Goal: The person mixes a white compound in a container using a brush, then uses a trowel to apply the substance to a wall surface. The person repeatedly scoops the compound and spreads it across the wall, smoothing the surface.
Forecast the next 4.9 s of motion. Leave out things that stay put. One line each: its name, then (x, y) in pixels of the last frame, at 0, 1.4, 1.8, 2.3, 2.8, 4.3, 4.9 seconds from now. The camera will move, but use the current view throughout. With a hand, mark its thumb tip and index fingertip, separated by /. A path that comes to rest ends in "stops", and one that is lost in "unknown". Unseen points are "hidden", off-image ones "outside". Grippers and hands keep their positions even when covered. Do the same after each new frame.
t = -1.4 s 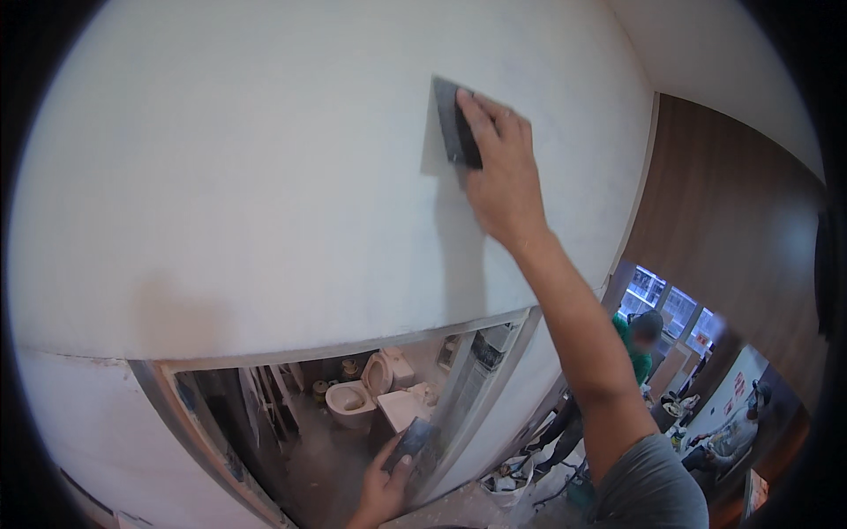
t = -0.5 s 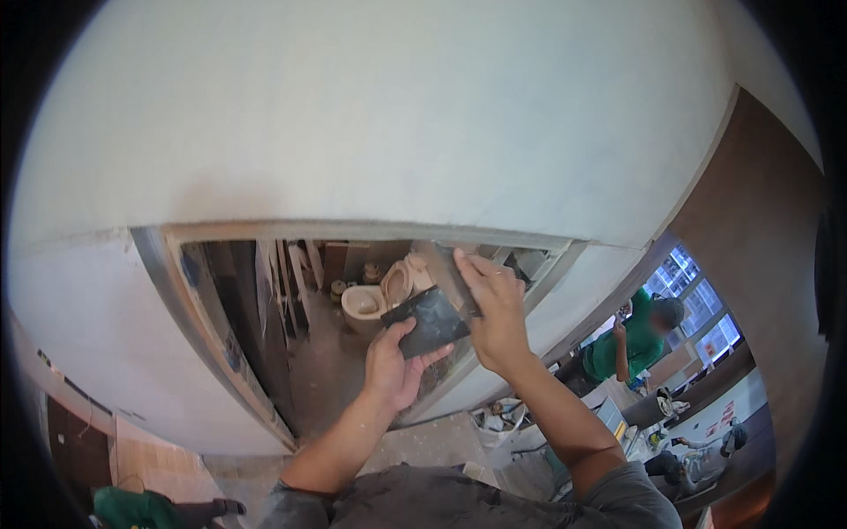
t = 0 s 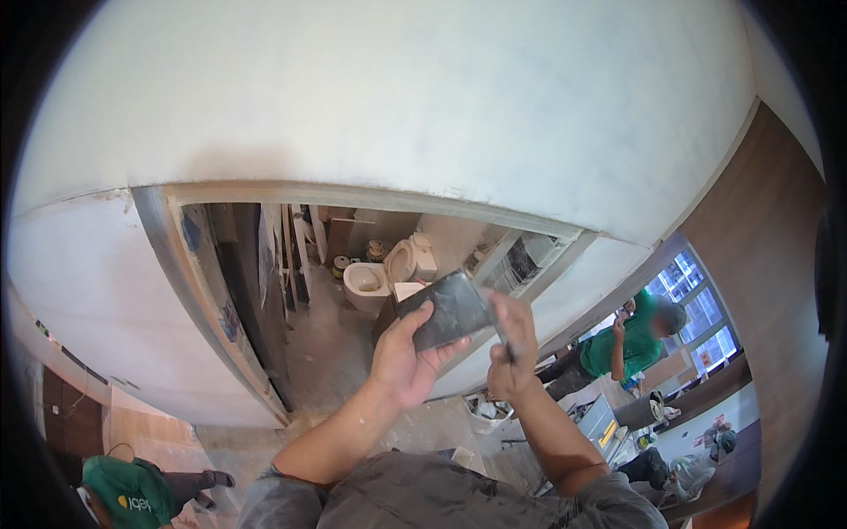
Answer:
dark steel scraper blade: (499, 325) hidden hidden (533, 74) (469, 221) (658, 107) hidden
dark steel scraper blade: (443, 311) (371, 341) (380, 336) (386, 325) (377, 321) (403, 312) (384, 354)
left hand: (424, 304)/(442, 297) (377, 348)/(388, 326) (384, 340)/(395, 315) (390, 332)/(405, 309) (380, 333)/(383, 309) (388, 337)/(427, 306) (366, 374)/(398, 339)

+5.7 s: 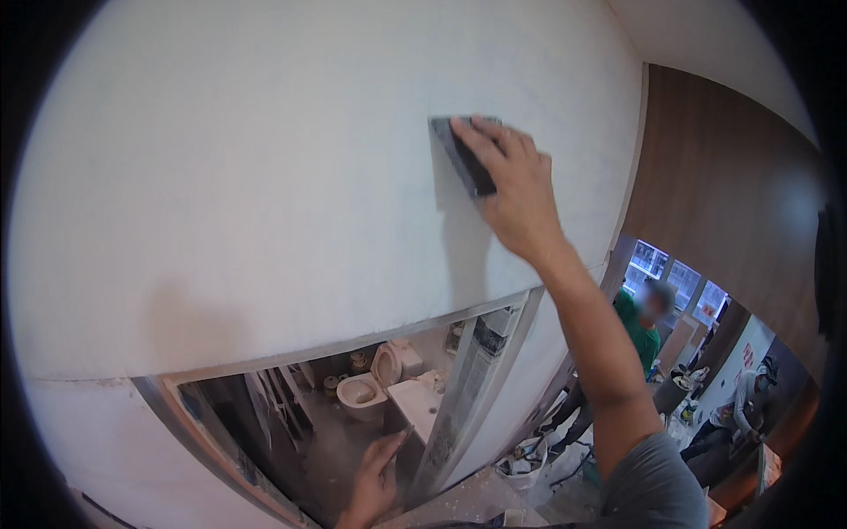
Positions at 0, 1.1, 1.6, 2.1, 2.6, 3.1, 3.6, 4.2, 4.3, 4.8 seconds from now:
dark steel scraper blade: (464, 153) (485, 392) (502, 413) (539, 425) (574, 397) (580, 394) (548, 415) (574, 489) (581, 493) (581, 493)
dark steel scraper blade: (393, 452) (401, 448) (469, 441) (512, 426) (548, 409) (531, 415) (507, 427) (548, 470) (558, 476) (557, 474)
left hand: (393, 458)/(404, 435) (391, 445)/(395, 436) (460, 439)/(452, 422) (508, 419)/(497, 409) (550, 415)/(536, 392) (536, 418)/(516, 402) (507, 423)/(489, 410) (549, 462)/(547, 458) (560, 469)/(558, 465) (560, 466)/(561, 466)
right hand: (494, 183)/(463, 126) (486, 414)/(487, 374) (505, 423)/(496, 403) (537, 408)/(521, 400) (581, 388)/(563, 379) (587, 387)/(574, 375) (549, 417)/(547, 399) (577, 493)/(574, 480) (581, 498)/(578, 486) (585, 496)/(585, 491)

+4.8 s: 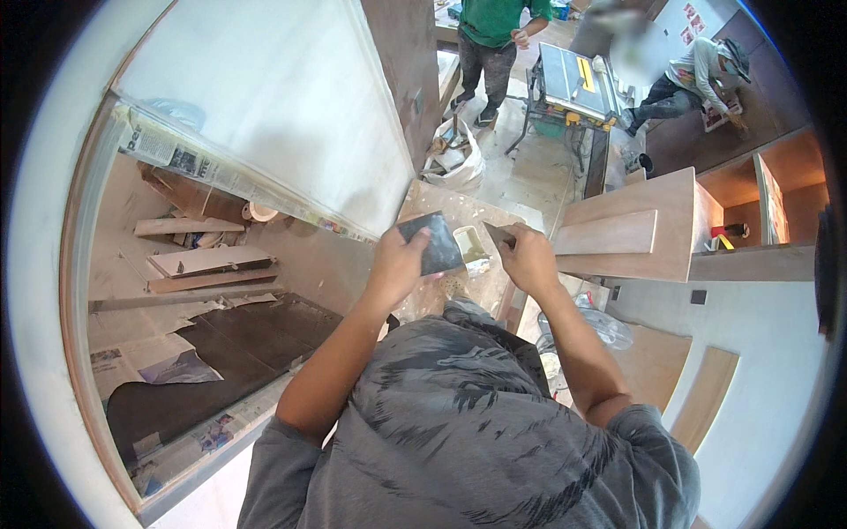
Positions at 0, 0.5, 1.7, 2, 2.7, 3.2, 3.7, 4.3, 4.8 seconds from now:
dark steel scraper blade: (500, 239) (498, 194) (289, 305) (277, 293) (281, 289) (253, 290) (207, 290) (183, 358) (501, 247)
dark steel scraper blade: (431, 243) (428, 242) hidden hidden (77, 457) (85, 440) (111, 390) (180, 393) (333, 314)
right hand: (507, 245)/(505, 232) (503, 171)/(482, 176) (258, 315)/(261, 277) (253, 311)/(240, 284) (261, 306)/(252, 286) (258, 347)/(241, 319) (207, 311)/(204, 257) (174, 366)/(172, 328) (509, 248)/(509, 231)

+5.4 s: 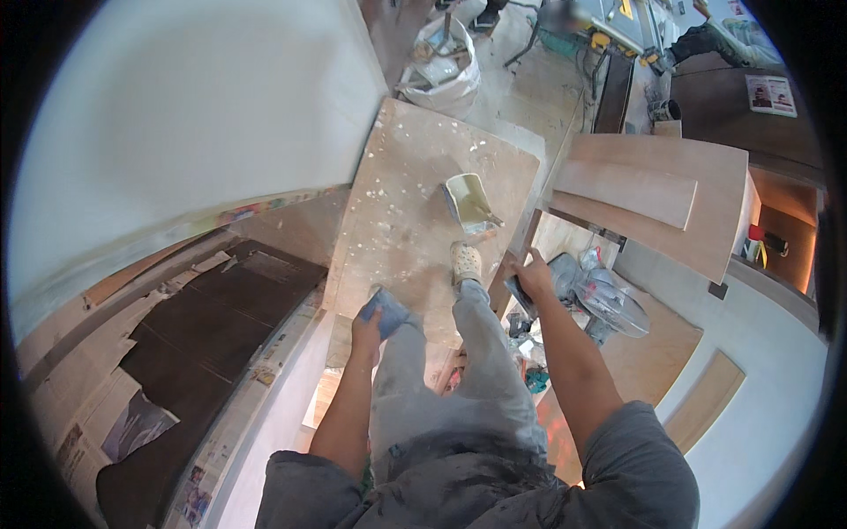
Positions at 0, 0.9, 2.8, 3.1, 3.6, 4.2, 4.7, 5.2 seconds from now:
dark steel scraper blade: (521, 294) (486, 238) (552, 271) (498, 245) (498, 271) (382, 492) hidden hidden
dark steel scraper blade: (384, 313) (434, 235) (453, 219) (451, 224) (413, 240) hidden hidden hidden
wooden mixing stick: (488, 216) (475, 199) (509, 218) (487, 203) (498, 212) hidden hidden hidden
left hand: (380, 306)/(380, 301) (431, 228)/(432, 227) (445, 203)/(450, 212) (434, 207)/(443, 217) (388, 252)/(391, 223) unknown
right hand: (512, 262)/(527, 247) (479, 198)/(482, 197) (550, 230)/(541, 230) (499, 205)/(502, 206) (534, 275)/(525, 246) (411, 505)/(380, 474) unknown

